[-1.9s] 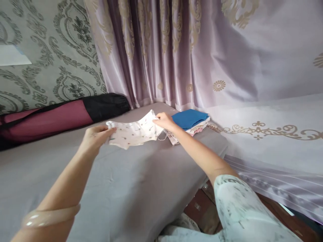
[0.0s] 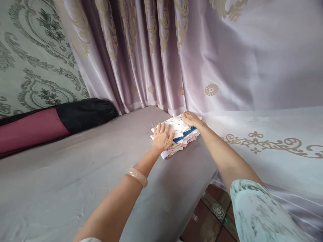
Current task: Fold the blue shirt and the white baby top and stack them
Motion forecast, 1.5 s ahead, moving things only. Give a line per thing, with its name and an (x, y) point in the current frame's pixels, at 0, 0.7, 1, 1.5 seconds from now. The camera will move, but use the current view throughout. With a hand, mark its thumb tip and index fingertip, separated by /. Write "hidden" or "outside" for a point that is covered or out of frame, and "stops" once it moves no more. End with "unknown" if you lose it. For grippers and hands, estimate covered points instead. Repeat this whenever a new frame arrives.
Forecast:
left hand: (174, 132)/(170, 125) (166, 142)/(163, 133) (144, 155)/(142, 144) (74, 203)/(75, 189)
right hand: (182, 114)/(182, 115) (167, 126)/(166, 121) (163, 133)/(161, 128) (154, 144)/(149, 140)

